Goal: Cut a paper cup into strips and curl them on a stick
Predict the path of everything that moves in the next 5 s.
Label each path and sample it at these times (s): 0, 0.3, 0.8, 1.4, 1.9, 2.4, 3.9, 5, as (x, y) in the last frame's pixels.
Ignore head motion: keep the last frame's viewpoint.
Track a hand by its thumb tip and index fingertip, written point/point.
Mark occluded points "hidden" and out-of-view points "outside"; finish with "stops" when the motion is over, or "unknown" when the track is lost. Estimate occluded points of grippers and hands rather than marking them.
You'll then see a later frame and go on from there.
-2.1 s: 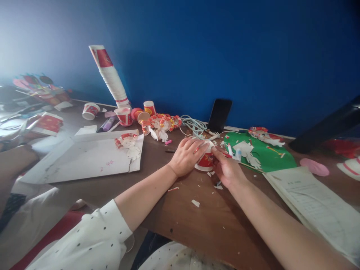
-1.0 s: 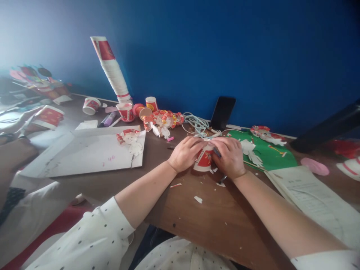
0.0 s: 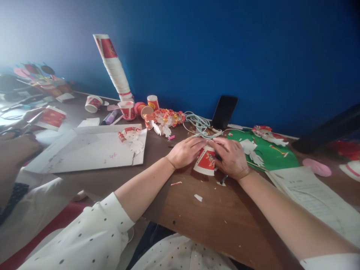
red and white paper cup cut into strips: (206, 156) (208, 158) (209, 160) (204, 161) (205, 153) (203, 158) (203, 157) (203, 164)
left hand: (200, 149)/(209, 143) (202, 152)/(209, 146) (204, 151)/(209, 145) (202, 150)/(206, 146) (201, 150)/(204, 146) (198, 155)/(200, 151) (198, 148)/(202, 141) (190, 160)/(200, 155)
right hand: (210, 156)/(209, 142) (215, 155)/(210, 148) (214, 154)/(206, 150) (210, 156)/(203, 153) (207, 157)/(203, 153) (211, 155)/(209, 148) (212, 152)/(205, 140) (216, 172)/(211, 151)

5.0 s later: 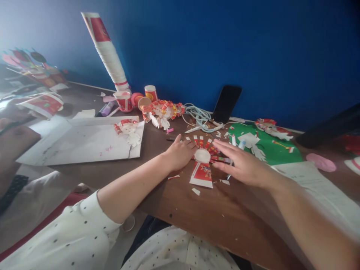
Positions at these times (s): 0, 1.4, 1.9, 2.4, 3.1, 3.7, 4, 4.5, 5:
left hand: (189, 154)/(199, 149) (198, 167)/(199, 164) (201, 166)/(200, 165) (200, 165)/(200, 164) (198, 160)/(198, 164) (198, 163)/(195, 166) (199, 164)/(197, 164) (198, 165)/(197, 164) (198, 164)/(199, 162)
right hand: (216, 166)/(211, 144) (232, 160)/(227, 152) (209, 166)/(204, 163) (209, 165)/(204, 166) (204, 163)/(203, 164) (204, 164)/(203, 165) (203, 165)/(199, 156) stops

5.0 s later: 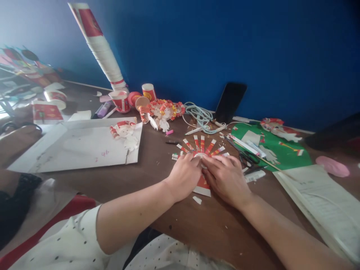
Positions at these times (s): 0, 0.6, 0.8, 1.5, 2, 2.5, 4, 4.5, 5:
left hand: (199, 169)/(200, 167) (194, 162)/(200, 158) (195, 163)/(200, 159) (192, 164)/(199, 165) (196, 164)/(199, 166) (197, 164)/(199, 166) (199, 167)/(203, 165) (200, 167)/(202, 164) (200, 165)/(202, 160)
right hand: (206, 169)/(201, 159) (217, 165)/(210, 155) (220, 167)/(211, 158) (213, 170)/(205, 166) (215, 170)/(206, 165) (207, 168)/(204, 166) (213, 170)/(206, 164) (209, 167)/(203, 157) (209, 167)/(204, 158)

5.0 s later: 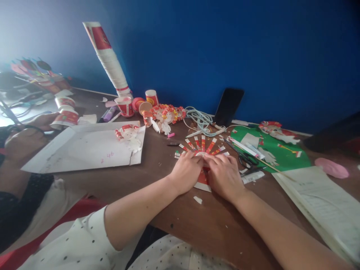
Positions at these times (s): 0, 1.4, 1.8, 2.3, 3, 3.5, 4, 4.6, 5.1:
red and white paper cup cut into strips: (202, 156) (201, 160) (203, 160) (203, 160) (203, 158) (203, 158) (203, 160) (200, 121) (203, 125)
left hand: (200, 167)/(203, 162) (193, 157)/(196, 154) (197, 168)/(199, 168) (197, 167)/(199, 167) (198, 164)/(203, 159) (195, 163)/(204, 158) (197, 163)/(199, 164) (193, 130)/(192, 132) (200, 135)/(201, 136)
right hand: (210, 168)/(204, 159) (212, 164)/(210, 164) (218, 163)/(209, 158) (214, 165)/(206, 160) (212, 166)/(203, 155) (231, 160)/(221, 143) (237, 157)/(228, 144) (258, 134)/(230, 135) (230, 136)/(218, 133)

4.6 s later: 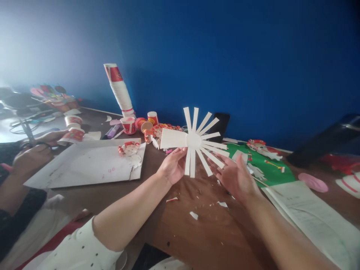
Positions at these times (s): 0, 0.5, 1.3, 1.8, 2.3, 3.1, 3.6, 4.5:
red and white paper cup cut into strips: (193, 140) (196, 143) (192, 142) (196, 144) (203, 149) (194, 150) (196, 145) (201, 144)
left hand: (188, 148)/(187, 149) (194, 152)/(195, 152) (193, 151)/(194, 153) (195, 153)/(196, 153) (194, 152)/(196, 149) (193, 153)/(193, 152) (196, 148)/(195, 149) (201, 144)/(199, 146)
right hand: (240, 152)/(219, 152) (219, 153)/(210, 150) (218, 156)/(206, 157) (225, 154)/(202, 150) (219, 163)/(214, 152) (224, 154)/(212, 151) unknown

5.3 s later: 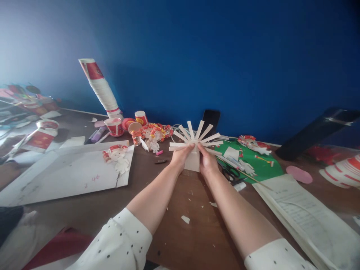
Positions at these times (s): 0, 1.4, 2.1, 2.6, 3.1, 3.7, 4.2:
thin wooden stick: (246, 175) hidden (257, 165) (229, 153) (216, 153) (238, 150) (262, 156)
left hand: (194, 145)/(193, 146) (188, 142)/(187, 143) (187, 142)/(184, 143) (189, 142)/(185, 142) (192, 145)/(186, 143) (192, 146)/(187, 143) unknown

